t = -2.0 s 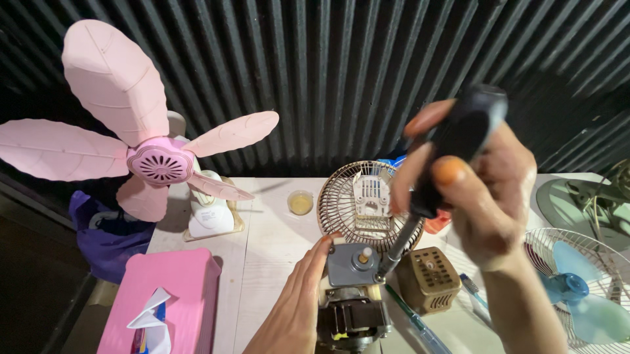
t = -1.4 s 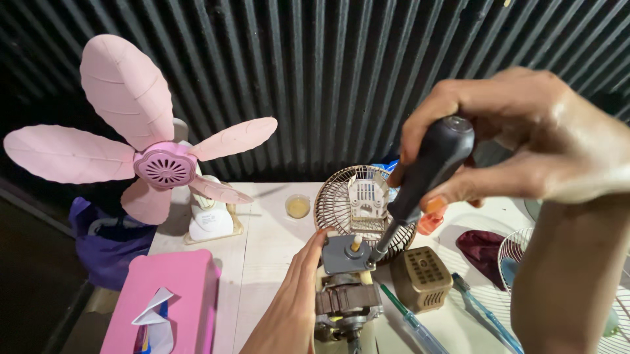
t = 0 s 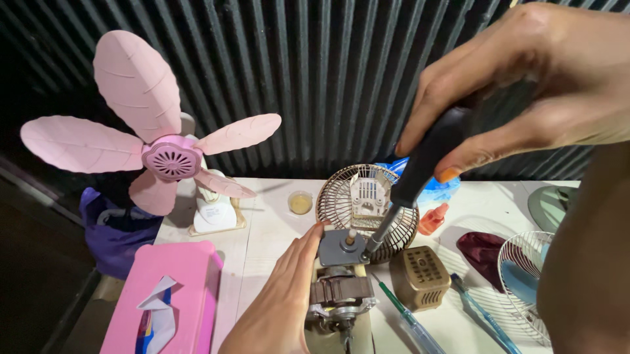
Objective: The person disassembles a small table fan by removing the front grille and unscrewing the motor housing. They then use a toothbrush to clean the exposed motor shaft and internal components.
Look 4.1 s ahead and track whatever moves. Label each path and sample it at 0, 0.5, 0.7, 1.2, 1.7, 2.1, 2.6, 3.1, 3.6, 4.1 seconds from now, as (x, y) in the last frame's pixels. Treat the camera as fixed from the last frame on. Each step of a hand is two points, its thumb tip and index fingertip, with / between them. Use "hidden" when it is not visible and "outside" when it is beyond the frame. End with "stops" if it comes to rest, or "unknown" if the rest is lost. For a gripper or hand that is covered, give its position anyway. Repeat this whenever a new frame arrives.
black-handled screwdriver: (413, 181) (391, 180) (391, 176) (407, 185) (388, 180) (392, 169) (404, 177) (395, 179) (391, 181) (399, 179)
left hand: (337, 336)/(311, 226) (391, 214)/(399, 175) (386, 207)/(396, 173) (391, 204)/(406, 170) (403, 212)/(397, 150) (403, 207)/(386, 165) (402, 214)/(405, 175) (383, 202)/(402, 168) (382, 208)/(394, 171) (387, 213)/(392, 182)
right hand: (453, 172)/(412, 154) (424, 164)/(368, 147) (408, 165)/(359, 111) (427, 166)/(403, 116) (400, 155)/(389, 98) (377, 164)/(366, 95) (410, 195)/(389, 95) (411, 160)/(395, 76) (424, 154)/(405, 80) (408, 159)/(395, 64)

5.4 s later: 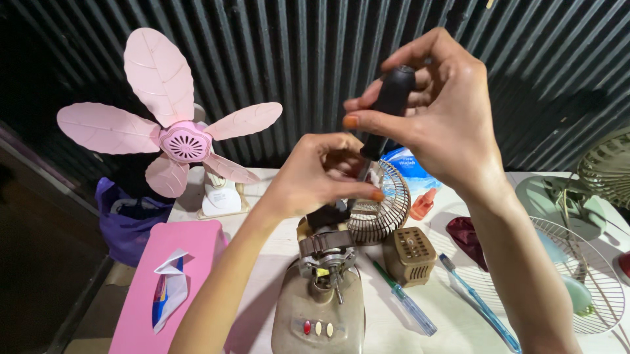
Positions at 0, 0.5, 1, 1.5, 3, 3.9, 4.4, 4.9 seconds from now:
black-handled screwdriver: (375, 143) (373, 139) (378, 138) (380, 144) (436, 226) (555, 283) (613, 341) (601, 337)
left hand: (377, 193)/(371, 165) (370, 195)/(359, 173) (373, 190)/(358, 171) (370, 200)/(363, 178) (377, 228)/(379, 216) (460, 324)/(473, 305) (519, 281)/(523, 288) (522, 278)/(526, 284)
right hand: (354, 108)/(387, 66) (348, 118)/(371, 55) (358, 120)/(363, 66) (350, 133)/(379, 86) (434, 198)/(440, 178) (593, 249)/(600, 243) outside outside

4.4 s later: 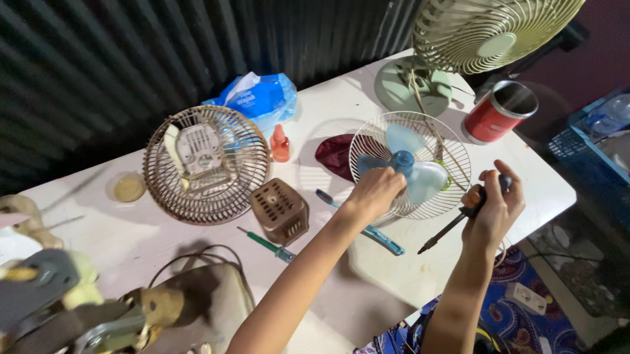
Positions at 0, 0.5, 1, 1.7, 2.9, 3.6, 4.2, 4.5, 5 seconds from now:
black-handled screwdriver: (466, 211) (458, 210) (450, 207) outside outside outside outside outside outside
small metal screw: hidden hidden hidden (75, 252) (75, 252) (56, 255) (73, 243) (84, 243) (39, 267)
left hand: (389, 187)/(394, 192) (395, 178)/(399, 181) (329, 245)/(330, 227) (13, 288)/(23, 242) (62, 282)/(57, 256) outside/(7, 269) outside/(11, 266) outside/(7, 271) outside
right hand: (493, 173)/(495, 161) (479, 172)/(484, 160) (511, 156)/(491, 159) unknown

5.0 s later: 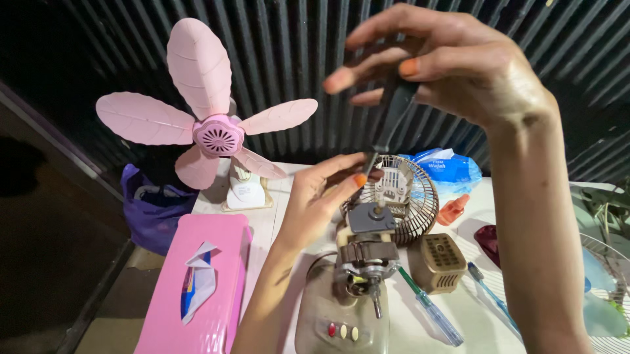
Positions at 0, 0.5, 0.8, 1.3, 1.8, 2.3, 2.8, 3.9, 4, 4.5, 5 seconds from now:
black-handled screwdriver: (385, 133) (365, 125) (362, 131) (372, 129) (376, 129) (376, 134) (375, 129) (371, 126) (361, 124) (366, 127) (368, 131)
left hand: (360, 181)/(368, 160) (357, 178)/(349, 159) (348, 194)/(350, 171) (356, 193)/(347, 172) (352, 201)/(350, 180) (346, 200)/(353, 175) (346, 199)/(353, 179) (352, 197)/(352, 170) (354, 193)/(349, 170) (355, 196)/(353, 173) (359, 194)/(356, 176)
right hand: (401, 80)/(359, 47) (353, 87)/(389, 57) (367, 92)/(354, 57) (353, 121)/(402, 65) (354, 127)/(393, 101) (355, 134)/(387, 117) (354, 129)/(376, 101) (350, 105)/(376, 50) (348, 101)/(370, 38) (355, 112)/(357, 60) (350, 117)/(373, 58)

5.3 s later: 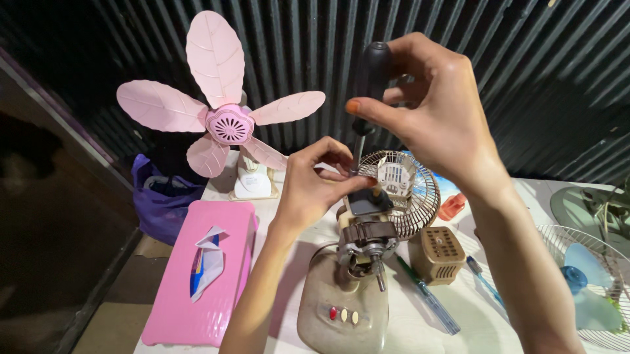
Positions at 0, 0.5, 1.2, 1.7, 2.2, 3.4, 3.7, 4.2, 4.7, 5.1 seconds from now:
black-handled screwdriver: (365, 116) (372, 118) (377, 117) (383, 118) (437, 107) outside outside (494, 322) (493, 322) (484, 320)
gray gearbox cover plate: (370, 202) (370, 202) (370, 202) (370, 202) (370, 202) (370, 202) (370, 202) (380, 196) (386, 188) (373, 140)
left hand: (367, 182)/(354, 165) (365, 178)/(356, 162) (370, 177)/(359, 157) (347, 197)/(355, 177) (354, 182)/(358, 171) (568, 304)/(569, 301) (447, 334)/(446, 312) (393, 213)/(384, 170) (390, 207)/(391, 175) (386, 153)/(390, 139)
right hand: (354, 105)/(375, 58) (351, 102)/(370, 48) (362, 90)/(376, 33) (376, 82)/(386, 24) (457, 64)/(481, 17) outside outside (558, 300)/(552, 304) (552, 302)/(549, 304) (545, 303)/(538, 304)

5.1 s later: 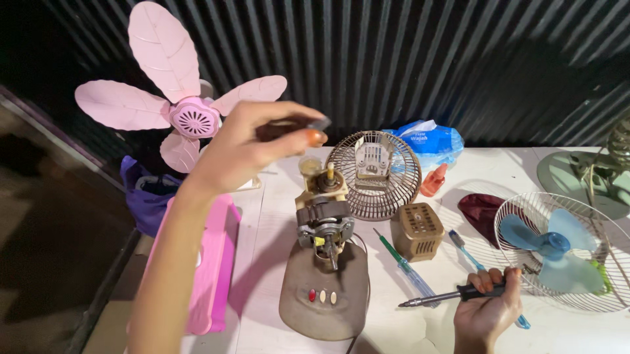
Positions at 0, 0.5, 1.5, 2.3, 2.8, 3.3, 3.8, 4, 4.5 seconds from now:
black-handled screwdriver: (459, 294) (450, 291) (443, 289) (444, 272) stops
gray gearbox cover plate: (300, 125) (246, 229) (266, 234) (273, 264) (283, 289) (277, 290) (274, 299) stops
left hand: (309, 136)/(321, 122) (220, 229)/(255, 204) (239, 234)/(276, 213) (249, 263)/(279, 238) (269, 294)/(282, 258) (264, 302)/(268, 256) (264, 307)/(270, 268) (259, 308)/(257, 267) (266, 309)/(265, 269)
right hand: (517, 272)/(510, 274) (509, 275)/(497, 276) (489, 261)/(492, 260) (488, 265)/(479, 266) (484, 266)/(472, 265) stops

